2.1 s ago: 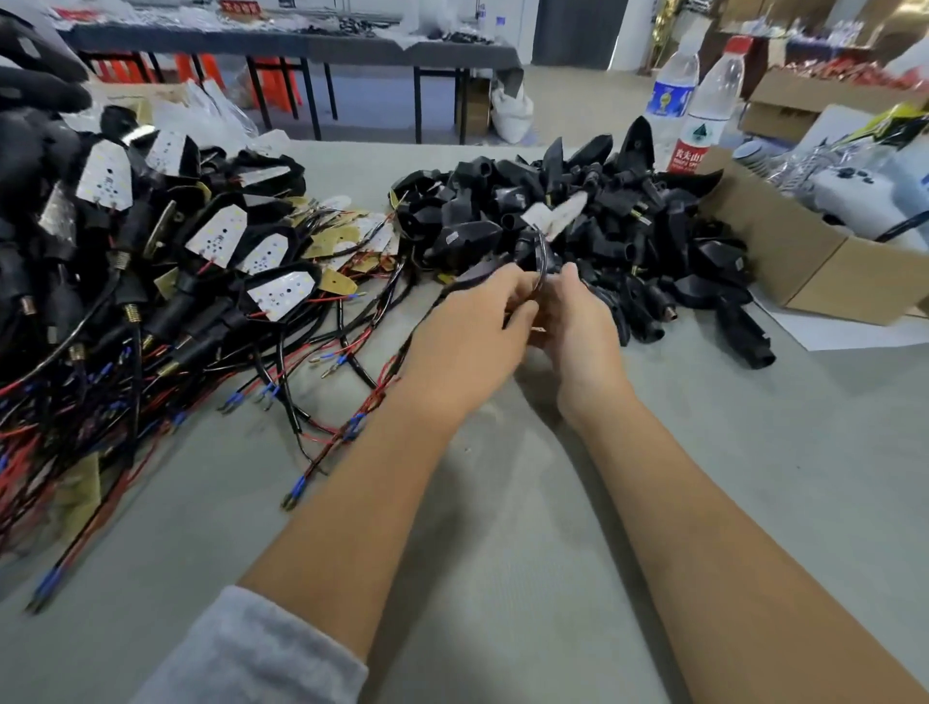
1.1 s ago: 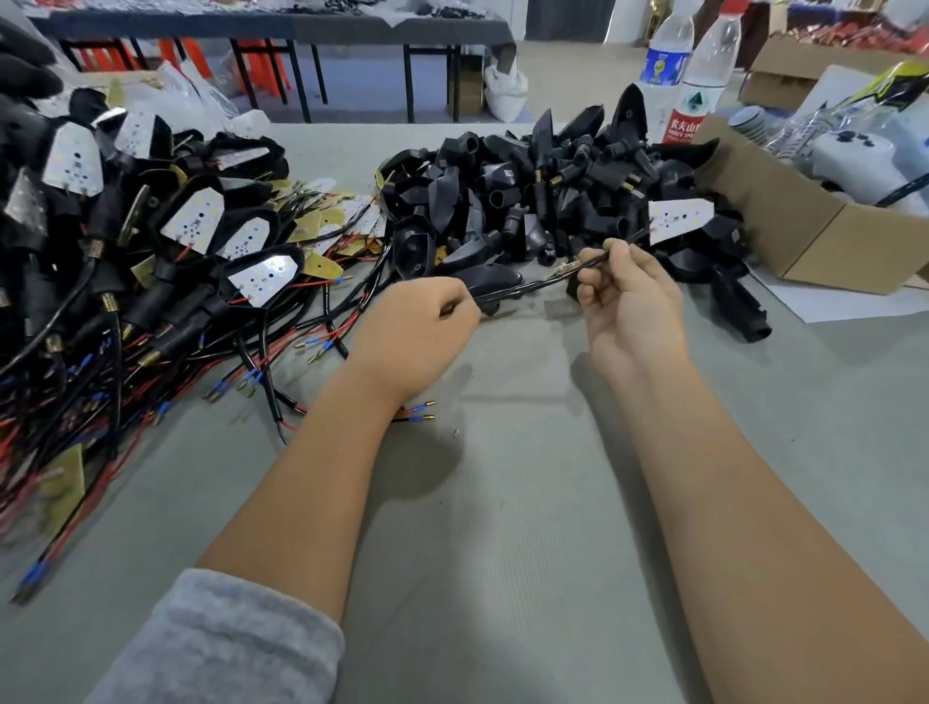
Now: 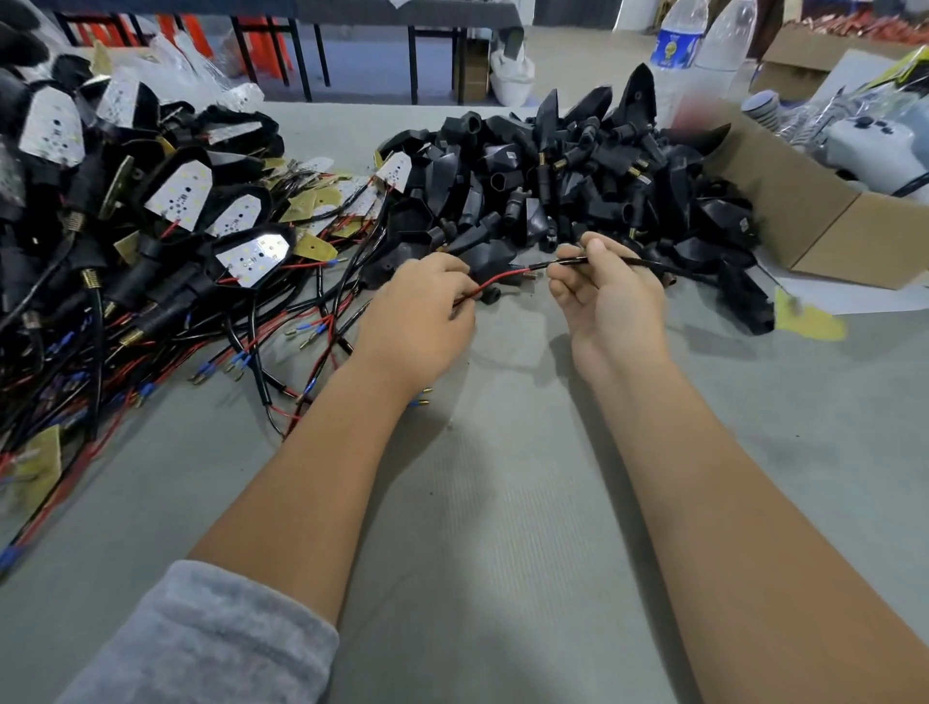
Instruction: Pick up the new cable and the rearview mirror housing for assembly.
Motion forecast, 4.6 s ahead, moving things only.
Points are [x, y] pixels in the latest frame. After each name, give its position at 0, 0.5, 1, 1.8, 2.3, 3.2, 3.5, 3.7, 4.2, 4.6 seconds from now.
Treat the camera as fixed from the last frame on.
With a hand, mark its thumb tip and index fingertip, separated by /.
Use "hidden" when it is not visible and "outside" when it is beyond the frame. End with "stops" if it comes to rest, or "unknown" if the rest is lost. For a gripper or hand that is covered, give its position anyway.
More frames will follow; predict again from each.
white LED board with black and red cable: [807, 318] [754, 333] [759, 336] [766, 327] [770, 325] [762, 331] [759, 333] [752, 336] [717, 322] [691, 303]
black pointed plastic housing: [489, 261] [489, 261] [489, 261] [476, 261] [494, 242] [511, 242] [499, 235] [501, 245] [504, 251] [509, 259]
left hand: [465, 296]/[477, 288] [470, 319]/[469, 256] [463, 304]/[452, 257] [461, 273]/[450, 283] [467, 262]/[458, 249] [486, 254]/[487, 231] [470, 229]/[465, 192] [462, 233]/[494, 210] [442, 231]/[466, 215] [446, 244]/[484, 241]
right hand: [588, 245]/[581, 239] [533, 246]/[508, 272] [499, 277]/[497, 275] [523, 257]/[519, 257] [518, 254]/[516, 248] [532, 235]/[497, 247] [528, 231]/[487, 238] [516, 239]/[494, 252] [531, 242]/[515, 250] [547, 235]/[529, 246]

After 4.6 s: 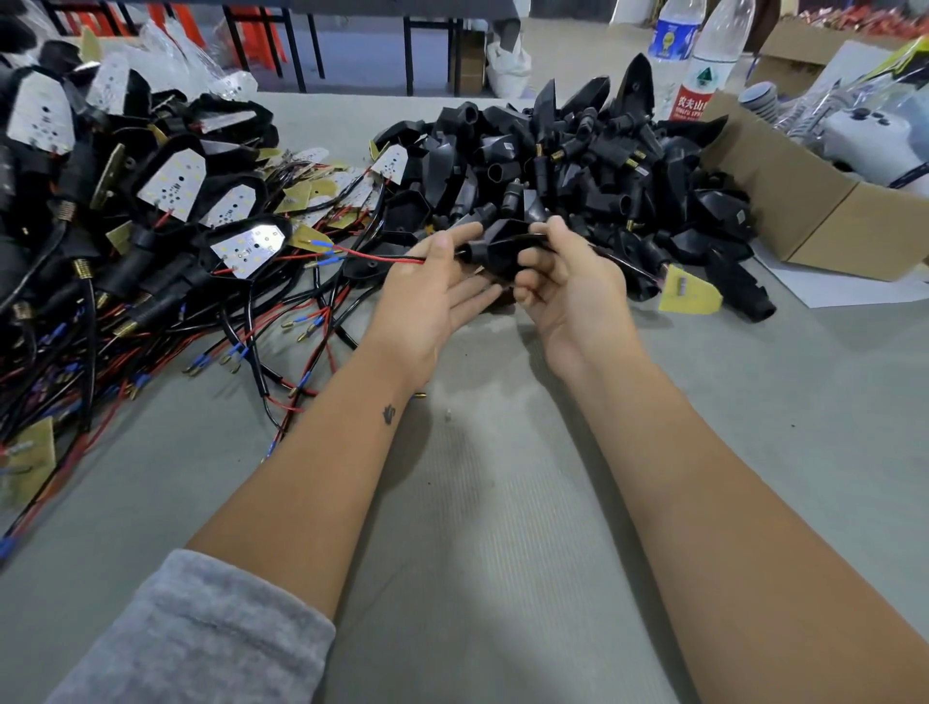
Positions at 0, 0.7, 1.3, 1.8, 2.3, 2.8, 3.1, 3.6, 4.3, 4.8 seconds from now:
white LED board with black and red cable: [688, 293] [572, 235] [546, 222] [506, 257] [496, 251] [467, 283] [454, 297] [479, 266] [473, 258] [498, 328]
black pointed plastic housing: [507, 248] [470, 229] [459, 234] [496, 247] [479, 240] [468, 286] [457, 299] [482, 263] [472, 258] [497, 331]
left hand: [443, 235]/[481, 232] [400, 232]/[430, 231] [385, 231]/[415, 231] [440, 235]/[474, 243] [414, 226]/[448, 248] [394, 218]/[452, 239] [391, 213]/[451, 250] [488, 290]/[489, 250] [479, 276]/[488, 237] [491, 340]/[506, 256]
right hand: [544, 225]/[526, 236] [507, 244]/[514, 251] [566, 234]/[556, 234] [524, 246]/[513, 266] [506, 245]/[518, 277] [450, 289]/[494, 292] [432, 296]/[500, 305] [488, 245]/[501, 287] [488, 262]/[492, 281] [492, 246]/[475, 272]

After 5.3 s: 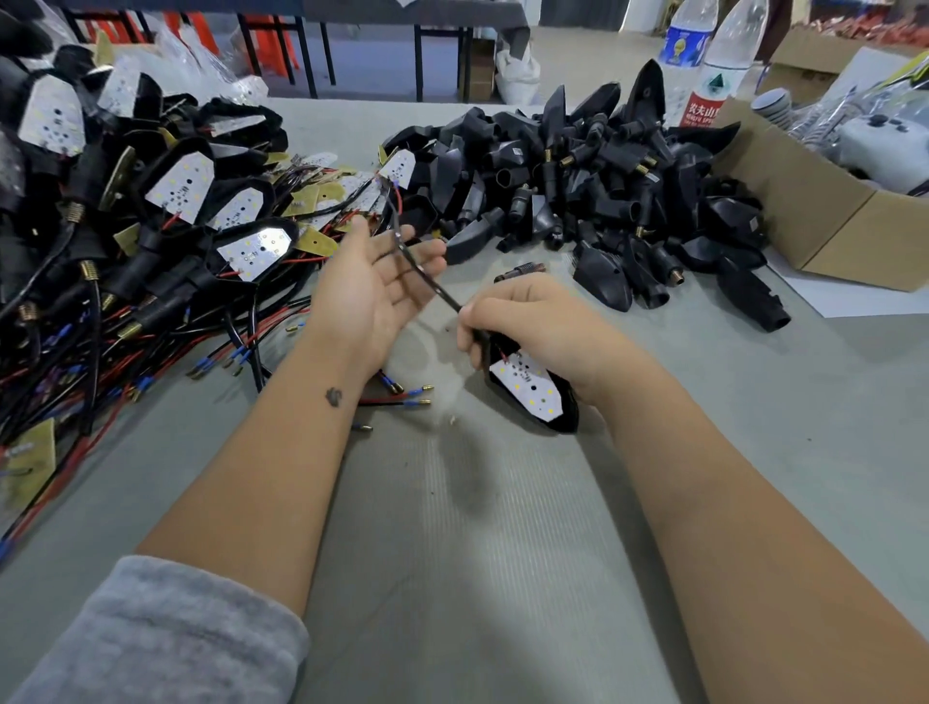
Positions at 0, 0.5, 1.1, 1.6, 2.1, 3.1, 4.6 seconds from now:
white LED board with black and red cable: [527, 386] [557, 398] [541, 424] [550, 431] [533, 504] [529, 514] [525, 524]
black pointed plastic housing: [530, 388] [551, 400] [533, 401] [527, 407] [520, 452] [520, 459] [517, 466]
black rubber stalk with brass thread: [492, 308] [492, 308] [492, 308] [501, 308] [525, 246] [512, 254] [548, 255]
left hand: [356, 221]/[415, 234] [335, 227]/[353, 227] [372, 248]/[389, 230] [420, 241]/[443, 234] [480, 294]/[507, 287] [476, 287]/[482, 295] [492, 276]/[494, 288]
right hand: [460, 319]/[461, 353] [466, 349]/[477, 387] [516, 270]/[501, 288] [490, 318]/[485, 307] [531, 238]/[536, 239] [509, 254]/[514, 236] [556, 244]/[552, 253]

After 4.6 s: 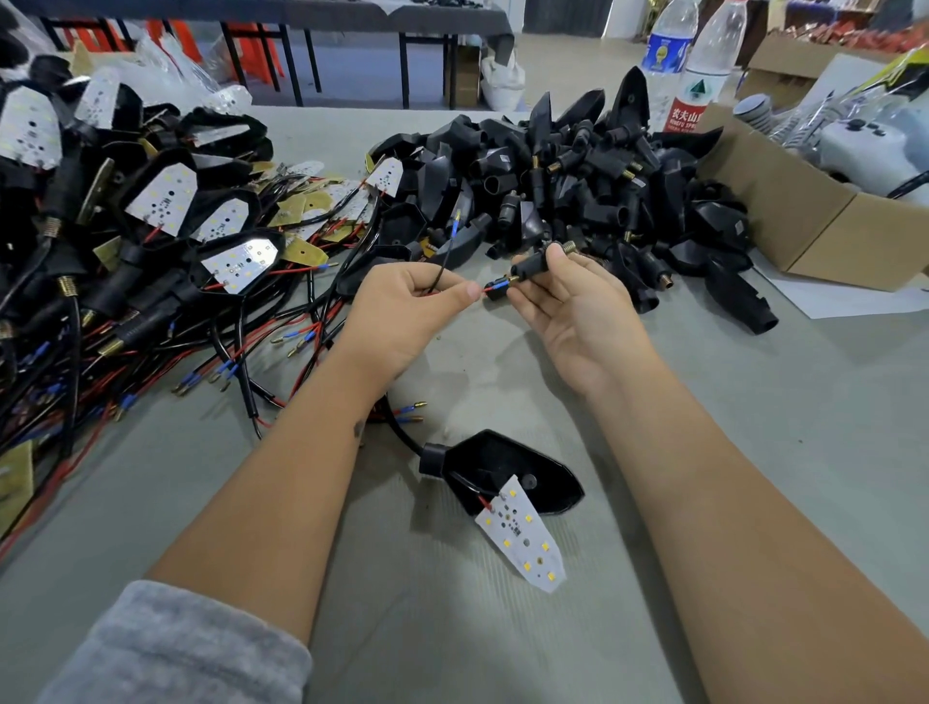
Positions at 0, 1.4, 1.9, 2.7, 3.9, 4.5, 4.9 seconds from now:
white LED board with black and red cable: [520, 534] [511, 537] [509, 542] [488, 584] [486, 572] [471, 566] [475, 595]
black pointed plastic housing: [509, 475] [508, 476] [507, 479] [501, 511] [501, 508] [498, 507] [502, 527]
black rubber stalk with brass thread: [536, 263] [508, 261] [514, 261] [478, 268] [463, 285] [470, 285] [475, 281]
left hand: [481, 283]/[483, 296] [440, 247]/[448, 270] [444, 244]/[452, 265] [452, 247]/[455, 274] [435, 257]/[443, 275] [382, 234]/[393, 202] [413, 269]/[431, 251]
right hand: [544, 250]/[540, 259] [521, 264]/[513, 248] [523, 257]/[500, 257] [504, 255]/[483, 256] [485, 290]/[489, 267] [504, 294]/[490, 286] [510, 292]/[492, 285]

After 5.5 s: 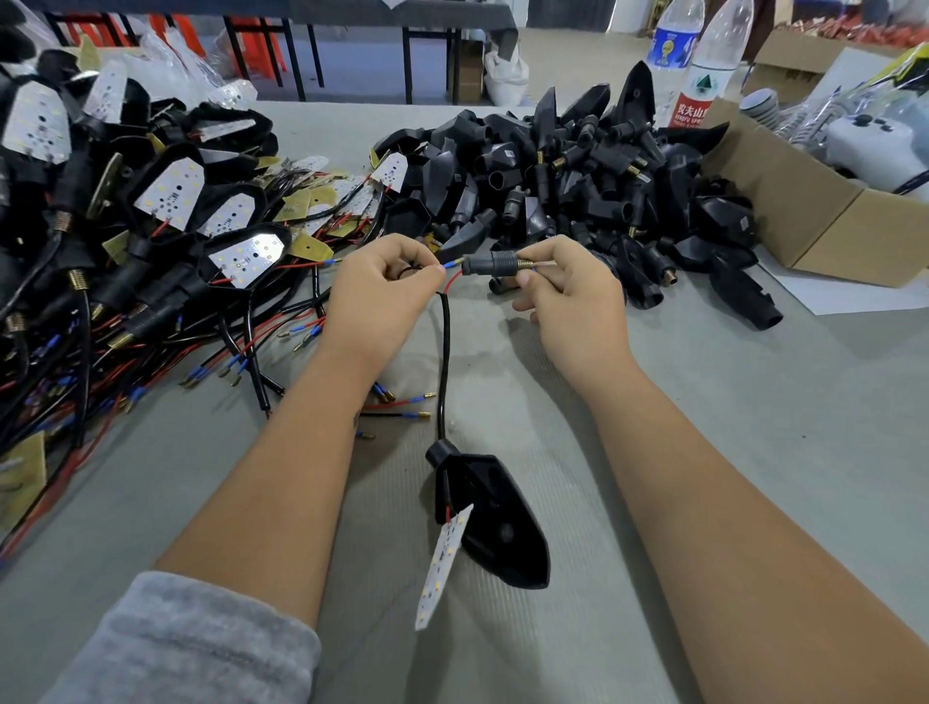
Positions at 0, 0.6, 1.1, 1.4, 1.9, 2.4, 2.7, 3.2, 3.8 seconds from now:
white LED board with black and red cable: [443, 566] [436, 570] [451, 575] [444, 571] [453, 588] [455, 605] [461, 602] [449, 596] [453, 601]
black pointed plastic housing: [492, 518] [490, 523] [496, 524] [495, 525] [499, 536] [502, 548] stops
left hand: [437, 270]/[442, 274] [436, 257]/[446, 263] [430, 251]/[435, 254] [432, 252]/[441, 256] [441, 255]/[446, 263] [430, 253]/[440, 261] [428, 258]/[434, 268] [427, 251]/[434, 258] [439, 247]/[443, 262]
right hand: [526, 275]/[515, 268] [519, 278]/[509, 269] [515, 276]/[503, 273] [517, 278]/[505, 274] [518, 280]/[506, 274] [515, 284]/[503, 280] [515, 277]/[502, 266] [516, 280]/[507, 267] [507, 281]/[500, 274]

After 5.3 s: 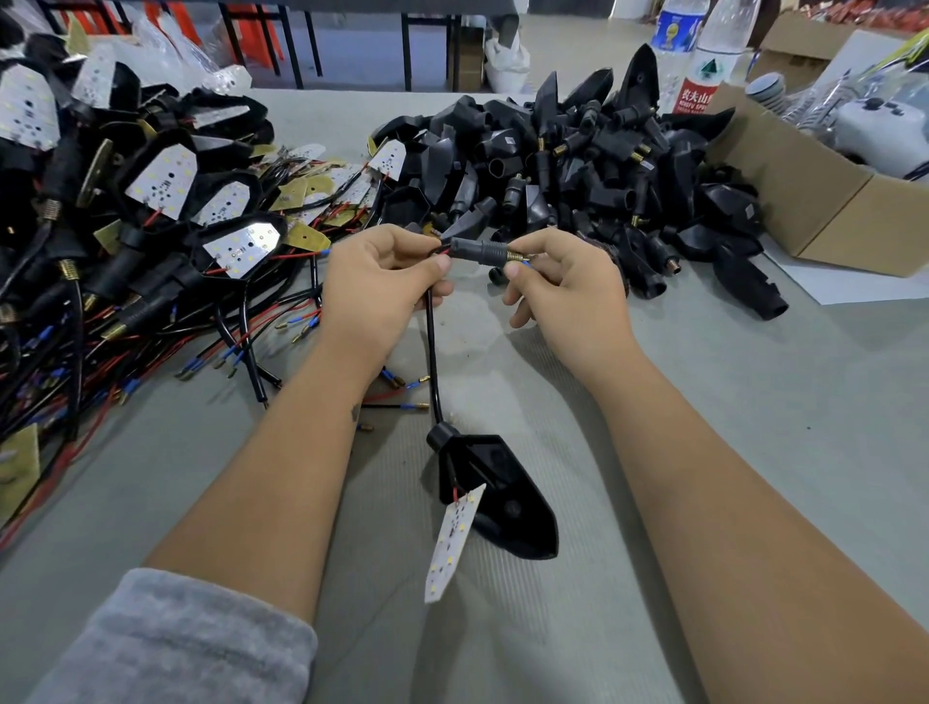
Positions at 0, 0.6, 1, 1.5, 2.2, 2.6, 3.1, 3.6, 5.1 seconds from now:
white LED board with black and red cable: [454, 541] [477, 533] [483, 541] [488, 572] [446, 537] [382, 442] [375, 380] [416, 339] [369, 224]
black pointed plastic housing: [496, 492] [508, 501] [512, 501] [514, 530] [480, 513] [399, 438] [383, 394] [400, 356] [370, 227]
black rubber stalk with brass thread: [480, 253] [481, 252] [482, 253] [495, 250] [500, 265] [493, 269] [474, 272] [497, 272] [458, 213]
left hand: [443, 264]/[439, 255] [429, 253]/[447, 238] [454, 248]/[463, 263] [468, 232]/[478, 292] [477, 251]/[501, 278] [477, 259]/[492, 300] [463, 265]/[472, 305] [471, 278]/[476, 306] [327, 223]/[359, 204]
right hand: [513, 267]/[505, 260] [524, 262]/[524, 264] [521, 247]/[525, 249] [564, 224]/[566, 225] [536, 231]/[516, 224] [616, 210]/[604, 206] [615, 217]/[599, 214] [595, 223]/[566, 232] [550, 226]/[528, 227]

